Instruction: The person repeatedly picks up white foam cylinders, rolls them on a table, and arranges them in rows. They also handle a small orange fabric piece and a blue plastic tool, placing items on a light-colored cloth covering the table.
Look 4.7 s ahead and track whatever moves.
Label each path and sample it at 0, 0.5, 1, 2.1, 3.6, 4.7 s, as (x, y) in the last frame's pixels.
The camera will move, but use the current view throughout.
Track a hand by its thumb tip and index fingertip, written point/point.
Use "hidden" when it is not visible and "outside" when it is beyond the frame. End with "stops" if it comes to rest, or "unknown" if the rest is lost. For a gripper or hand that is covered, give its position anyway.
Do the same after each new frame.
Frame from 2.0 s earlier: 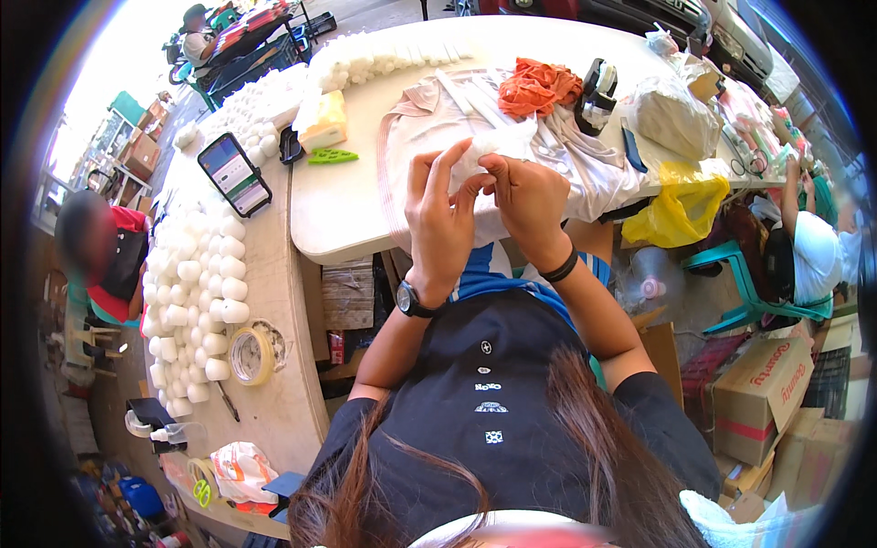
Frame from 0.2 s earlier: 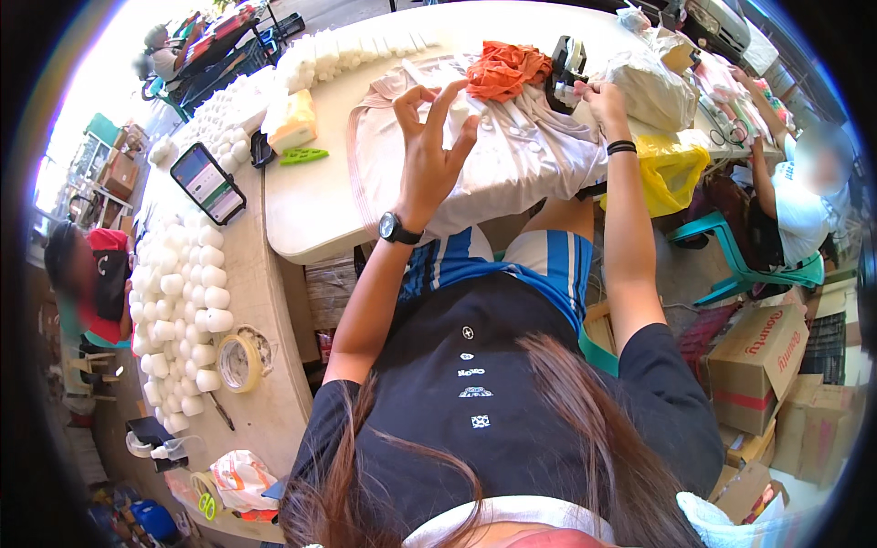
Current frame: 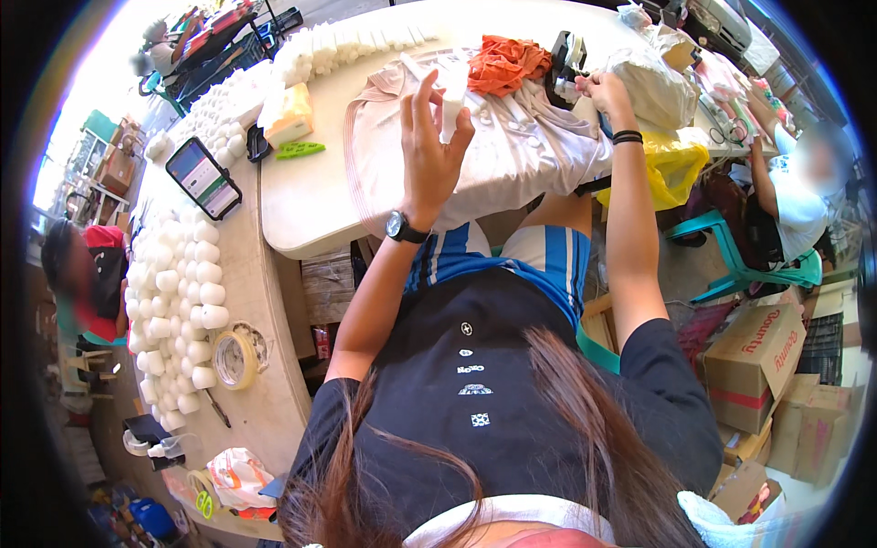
wrapped pack of white candles: (451, 104) (454, 103) (470, 114) (457, 106) hidden hidden
left hand: (471, 112)/(443, 77) (462, 111)/(442, 90) (480, 128)/(442, 84) (465, 124)/(447, 95) (466, 194)/(466, 185) (463, 176)/(473, 161)
right hand: (573, 80)/(579, 90) (575, 86)/(575, 93) (496, 85)/(488, 111) (457, 102)/(463, 139) (491, 203)/(498, 197) (584, 57)/(588, 60)

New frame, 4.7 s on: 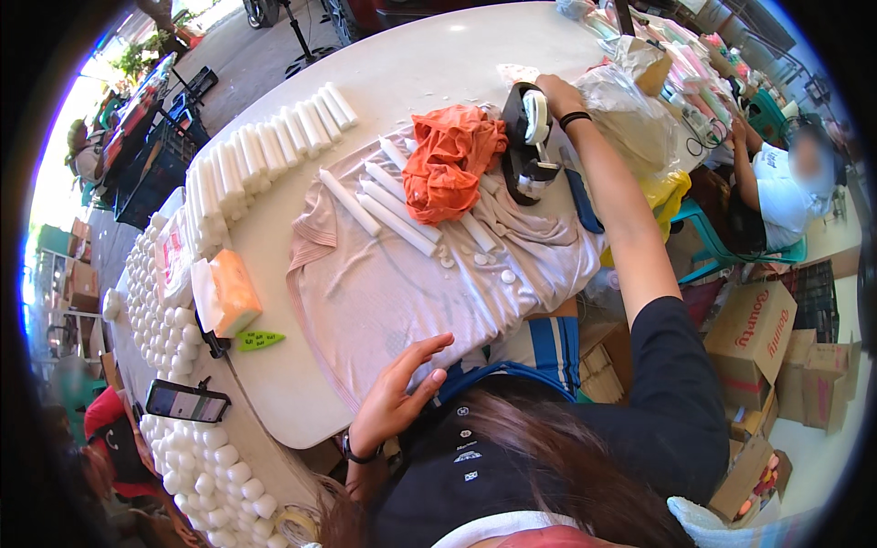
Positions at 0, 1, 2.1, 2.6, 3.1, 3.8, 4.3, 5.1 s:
clear plastic bag: hidden (559, 66) (574, 18) (432, 251) (392, 293) (398, 286) (388, 286) (360, 296)
left hand: (445, 373)/(449, 339) (436, 344)/(441, 312) (439, 305)/(437, 266) (389, 267)/(369, 248) (332, 280)/(319, 281) (329, 291)/(328, 289) (342, 290)/(300, 272) (369, 278)/(358, 272)
right hand: (535, 91)/(538, 91) (559, 56)/(550, 49) (598, 23)/(568, 8) (447, 206)/(409, 218) (425, 270)/(411, 220) (433, 206)/(422, 195) (413, 234)/(419, 230) (352, 109)/(356, 109)

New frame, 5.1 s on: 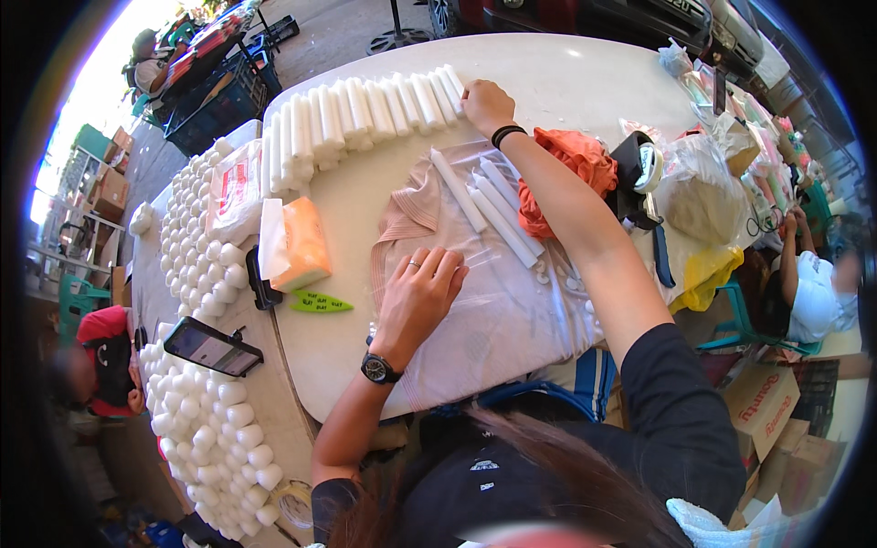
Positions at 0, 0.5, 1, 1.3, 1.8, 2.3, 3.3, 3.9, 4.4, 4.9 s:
clear plastic bag: (452, 288) (461, 287) (479, 285) (488, 297) (496, 301) (499, 302) (453, 305) (465, 314) (457, 308) (419, 356)
bunch of white candles: hidden hidden hidden hidden (449, 95) (478, 98) (539, 275) (549, 265) (554, 270) (547, 281)
left hand: (466, 272)/(457, 264) (462, 269)/(453, 264) (476, 269)/(470, 266) (487, 280)/(479, 279) (495, 287)/(486, 286) (494, 288)/(487, 285) (458, 257)/(449, 253) (477, 264)/(471, 256) (468, 273)/(464, 264) (433, 329)/(426, 321)
right hand: (464, 99)/(467, 100) (529, 97)/(553, 68) (551, 138)/(549, 133) (511, 119)/(541, 115) (427, 97)/(426, 84) (459, 105)/(473, 90) (506, 295)/(529, 265) (514, 284)/(548, 255) (515, 282)/(533, 268) (509, 310)/(517, 299)

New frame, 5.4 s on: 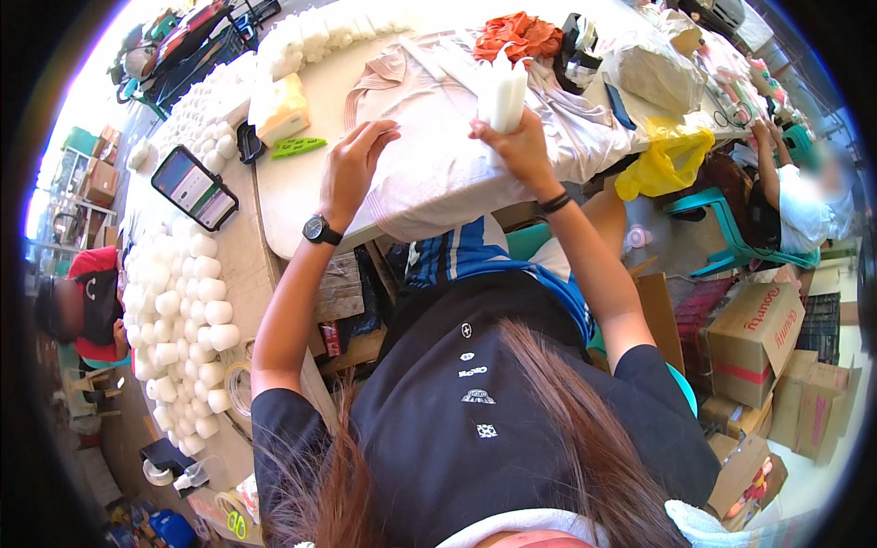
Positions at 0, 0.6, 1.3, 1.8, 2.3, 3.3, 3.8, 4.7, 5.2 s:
clear plastic bag: (404, 162) (418, 157) (411, 108) (404, 160) (372, 141) (444, 61) (467, 80) (458, 90) (454, 108)
bunch of white candles: (502, 93) (496, 132) (415, 97) (400, 146) (362, 132) (443, 54) (467, 72) (456, 86) (453, 113)
left hand: (391, 136)/(391, 125) (400, 135)/(411, 118) (438, 144)/(417, 113) (429, 135)/(413, 101) (388, 121)/(369, 99) (483, 47)/outside (493, 68)/(460, 11) (488, 53)/(434, 1) (480, 68)/(428, 9)
right hand: (472, 127)/(480, 119) (515, 127)/(514, 116) (423, 130)/(387, 41) (480, 27)/outside (509, 29)/(511, 18) (449, 115)/(439, 78) (464, 120)/(461, 110) (497, 80)/(465, 97) (492, 119)/(457, 120)

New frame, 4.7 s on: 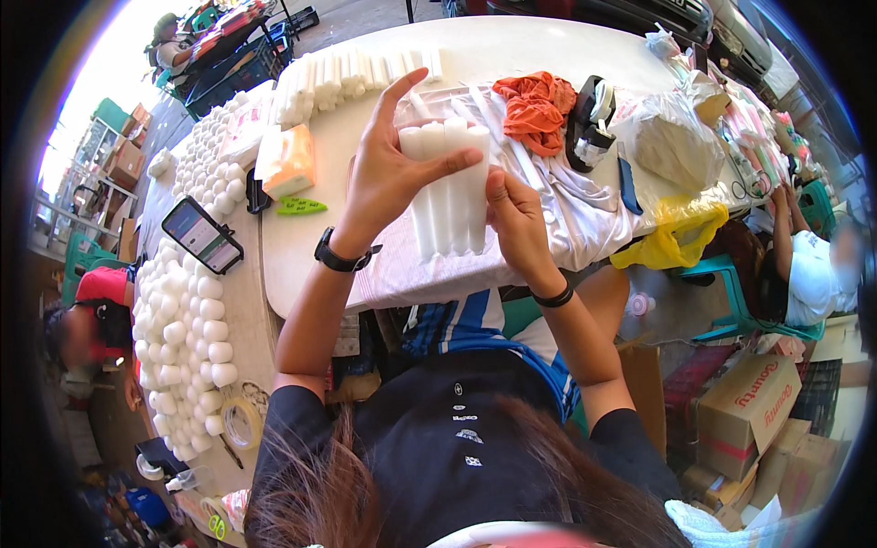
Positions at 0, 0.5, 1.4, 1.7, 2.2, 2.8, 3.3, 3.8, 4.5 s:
clear plastic bag: (448, 185) (440, 210) (449, 194) (441, 194) (412, 195) (407, 221) (396, 240) (409, 224) (405, 231)
bunch of white candles: (447, 181) (439, 214) (449, 198) (442, 200) (410, 208) (404, 223) (391, 239) (407, 223) (402, 231)
blue-handled knife: (628, 185) (628, 185) (628, 185) (628, 185) (628, 185) (628, 185) (628, 185) (660, 168) (485, 256)
left hand: (478, 154)/(430, 79) (463, 178)/(419, 94) (332, 139)/(376, 106) (447, 187)/(433, 141) (442, 204)/(436, 180) (429, 235)/(421, 213) (413, 241)/(406, 219) (433, 230)/(448, 211) (433, 241)/(452, 212)
right hand: (491, 172)/(460, 185) (478, 222)/(448, 212) (488, 198)/(462, 194) (485, 195)/(457, 188) (477, 142)/(460, 129) (454, 213)/(454, 198) (579, 163)/(592, 161) (652, 182)/(658, 190) (481, 273)/(491, 241)

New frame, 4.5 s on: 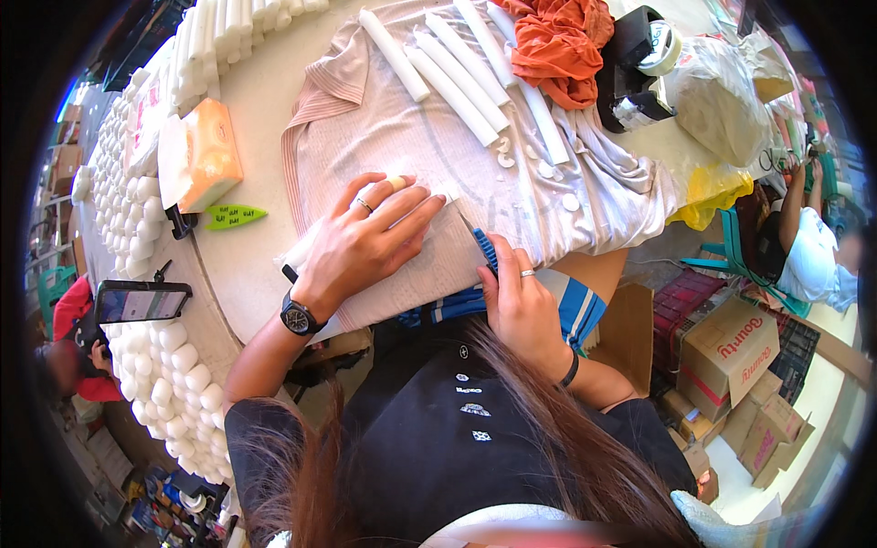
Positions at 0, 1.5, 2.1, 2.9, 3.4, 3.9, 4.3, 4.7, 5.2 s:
clear plastic bag: (377, 230) (381, 223) (380, 221) (377, 232) (375, 236) (374, 224) (349, 208) (378, 291) (375, 249)
bunch of white candles: (373, 230) (378, 223) (377, 221) (377, 232) (375, 236) (371, 228) (349, 217) (377, 296) (378, 256)
crumpled orange cloth: (559, 47) (559, 47) (559, 47) (559, 47) (559, 47) (553, 21) (570, 46) stops
blue-handled knife: (485, 248) (481, 246) (475, 240) (609, 159) (598, 171) stops
left hand: (415, 233)/(440, 198) (413, 235)/(438, 205) (411, 230)/(435, 201) (422, 216)/(417, 155) (409, 228)/(371, 170) (407, 216)/(377, 170) (385, 216)/(360, 159) (405, 279)/(386, 210) (390, 239)/(358, 177)
right hand: (481, 271)/(493, 232) (491, 257)/(500, 260) (486, 259)/(498, 254) (604, 168)/(621, 146) (524, 197)/(508, 161) (561, 37)/(554, 26) (463, 146)/(511, 46) (429, 302)/(427, 216) (417, 276)/(411, 146)

